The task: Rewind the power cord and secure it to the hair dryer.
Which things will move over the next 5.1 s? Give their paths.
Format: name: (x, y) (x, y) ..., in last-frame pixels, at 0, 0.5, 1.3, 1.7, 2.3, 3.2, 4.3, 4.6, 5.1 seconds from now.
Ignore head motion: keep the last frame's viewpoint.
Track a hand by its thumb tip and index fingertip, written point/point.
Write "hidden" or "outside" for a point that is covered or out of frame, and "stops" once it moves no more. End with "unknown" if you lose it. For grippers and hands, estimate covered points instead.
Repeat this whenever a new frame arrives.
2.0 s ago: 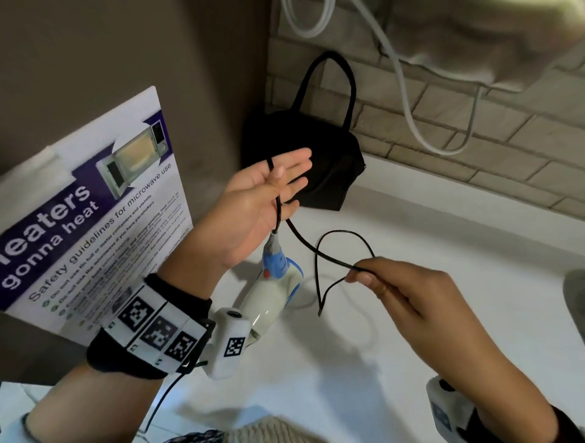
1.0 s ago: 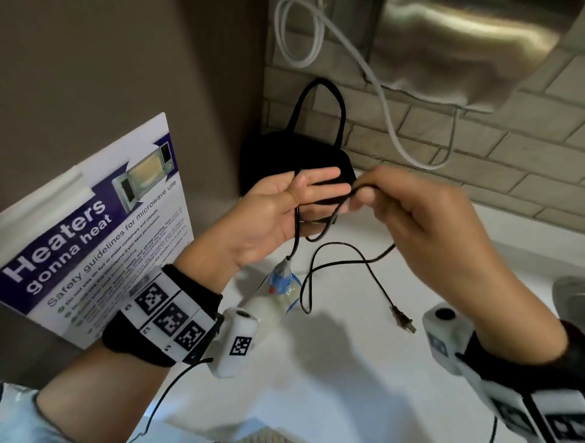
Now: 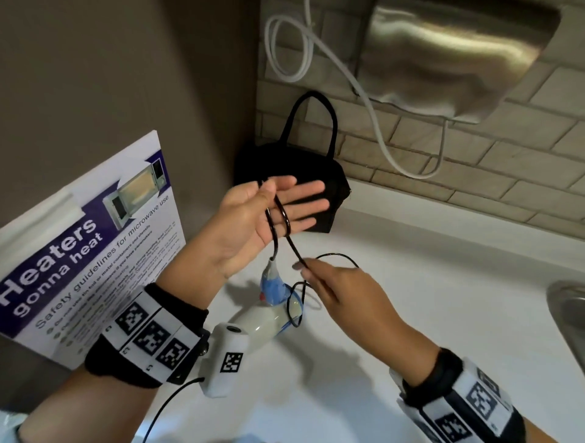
black power cord: (289, 236) (293, 234) (309, 256) (281, 228) (288, 226) (305, 242) (313, 245) (310, 239) (293, 211)
left hand: (276, 183)/(299, 190) (280, 181)/(302, 189) (319, 220)/(336, 241) (273, 182)/(298, 188) (277, 184)/(305, 182) (305, 203)/(329, 213) (297, 218)/(293, 247) (293, 203)/(296, 230) (268, 182)/(282, 202)
right hand: (303, 273)/(296, 270) (347, 258)/(340, 264) (308, 217)/(306, 234) (298, 288)/(298, 293) (311, 266)/(298, 266) (325, 226)/(321, 235) (321, 219)/(309, 245) (321, 202)/(326, 231) (317, 276)/(300, 273)

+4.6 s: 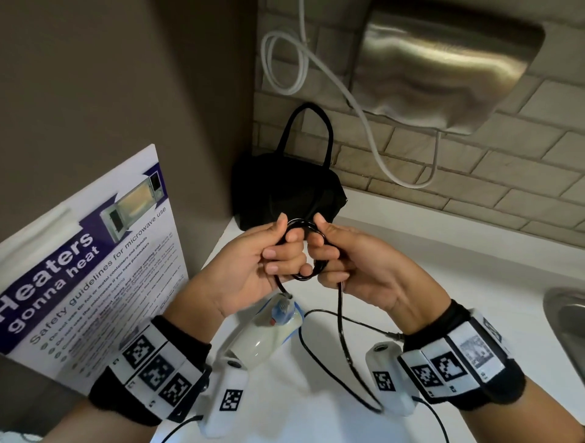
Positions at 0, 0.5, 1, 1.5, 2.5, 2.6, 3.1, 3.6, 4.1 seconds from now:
black power cord: (306, 250) (289, 222) (273, 228) (306, 246) (260, 223) (264, 224) (280, 227) (283, 224) (270, 227)
left hand: (289, 215)/(292, 242) (264, 194)/(278, 214) (258, 194)/(278, 191) (306, 222)/(330, 243) (251, 186)/(270, 183) (255, 187)/(276, 186) (274, 196)/(299, 206) (281, 202)/(302, 231) (266, 190)/(281, 184)
right hand: (316, 214)/(322, 243) (314, 287)/(297, 284) (331, 371)/(321, 368) (341, 163)/(341, 173) (352, 369)/(348, 376) (361, 347)/(361, 346) (323, 142)/(335, 162) (310, 196)/(311, 194) (298, 264)/(300, 259)

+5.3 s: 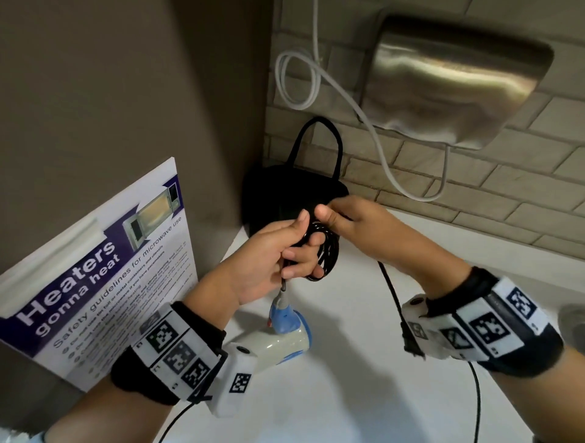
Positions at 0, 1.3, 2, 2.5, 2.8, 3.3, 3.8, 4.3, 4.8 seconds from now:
black power cord: (322, 248) (322, 257) (295, 255) (306, 256) (308, 247) (310, 245) (310, 248) (305, 241) (308, 237)
left hand: (312, 212)/(319, 244) (312, 227)/(318, 259) (282, 228)/(286, 250) (291, 226)/(292, 248) (293, 224)/(305, 240) (293, 222)/(310, 235) (294, 221)/(310, 238) (280, 229)/(290, 229) (286, 211)/(299, 230)
right hand: (312, 211)/(326, 232) (329, 225)/(329, 259) (350, 231)/(342, 250) (375, 241)/(370, 251) (335, 239)/(328, 231) (325, 252)/(320, 231) (309, 260)/(299, 249) (320, 222)/(302, 229) (327, 274)/(305, 246)

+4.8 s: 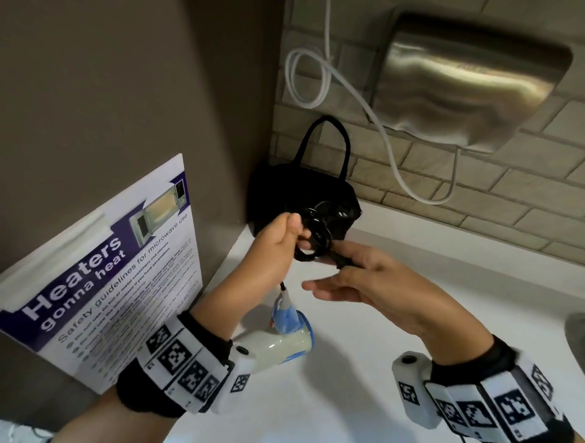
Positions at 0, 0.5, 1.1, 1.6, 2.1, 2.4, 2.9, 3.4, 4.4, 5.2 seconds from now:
white and blue hair dryer: (281, 341) (268, 312) (261, 314) (266, 314) (264, 313) (265, 317) (263, 318) (265, 319) (268, 315) (266, 311)
black power cord: (314, 237) (286, 216) (291, 224) (315, 234) (320, 234) (312, 230) (305, 233) (313, 242) (323, 238) (299, 219)
left hand: (292, 210)/(305, 231) (261, 192)/(267, 211) (271, 198)/(274, 217) (304, 196)/(304, 221) (302, 200)/(312, 222) (294, 203)/(305, 220) (290, 200)/(303, 221) (294, 216)/(299, 235) (302, 206)/(311, 231) (277, 195)/(291, 211)
right hand: (332, 275)/(311, 247) (378, 280)/(359, 287) (335, 249)/(321, 243) (321, 254)/(306, 233) (335, 237)/(333, 243) (333, 242)/(313, 239) (383, 272)/(360, 276) (337, 236)/(330, 231) (318, 239)/(313, 226) (338, 276)/(320, 255)

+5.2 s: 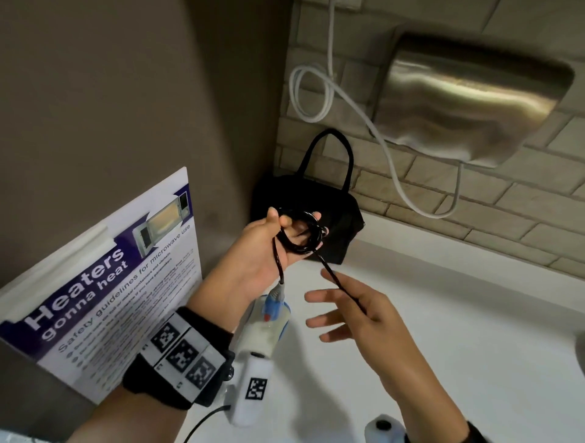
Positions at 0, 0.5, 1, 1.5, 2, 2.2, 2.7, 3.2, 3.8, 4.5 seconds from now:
white and blue hair dryer: (265, 324) (280, 334) (284, 343) (288, 351) (287, 348) (287, 348) (287, 350) (289, 350) (287, 349) (286, 345)
black power cord: (300, 232) (310, 237) (311, 250) (320, 270) (320, 263) (322, 264) (330, 270) (328, 274) (332, 267) (315, 257)
left hand: (278, 207)/(291, 224) (312, 212)/(316, 214) (318, 219)/(322, 225) (334, 234)/(333, 258) (312, 224)/(311, 224) (315, 226)/(317, 230) (313, 236)/(329, 249) (315, 233)/(325, 261) (321, 240)/(325, 253) (324, 235)/(326, 254)
right hand: (338, 290)/(320, 268) (327, 283)/(309, 292) (332, 312)/(323, 321) (346, 258)/(337, 241) (340, 290)/(327, 273) (341, 293)/(328, 277) (333, 284)/(329, 259) (314, 288)/(310, 273) (350, 240)/(356, 230) (328, 260)/(323, 252)

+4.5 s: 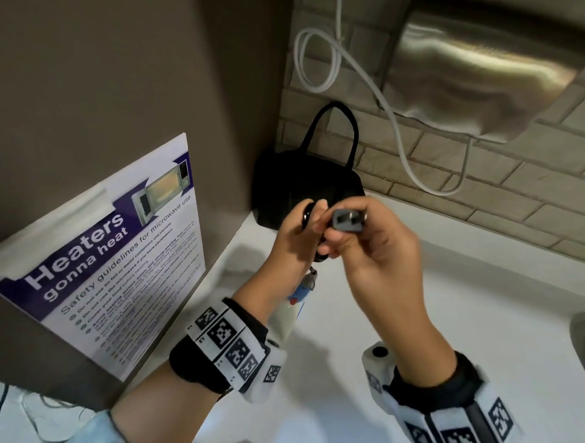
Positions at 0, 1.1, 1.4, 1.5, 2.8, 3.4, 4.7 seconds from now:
white and blue hair dryer: (287, 315) (284, 318) (284, 318) (283, 316) (286, 316) (287, 317) (303, 323)
black power cord: (318, 228) (313, 220) (314, 224) (314, 215) (330, 219) (329, 235) (320, 214)
left hand: (327, 207)/(329, 226) (328, 212)/(323, 211) (315, 202)/(309, 225) (303, 194)/(302, 215) (321, 195)/(329, 206) (327, 212)/(339, 219) (350, 218)/(338, 222)
right hand: (331, 230)/(327, 220) (346, 272)/(334, 269) (344, 258)/(337, 259) (346, 261)/(340, 260) (344, 231)/(358, 230) (334, 249)/(327, 219) (331, 253)/(324, 251)

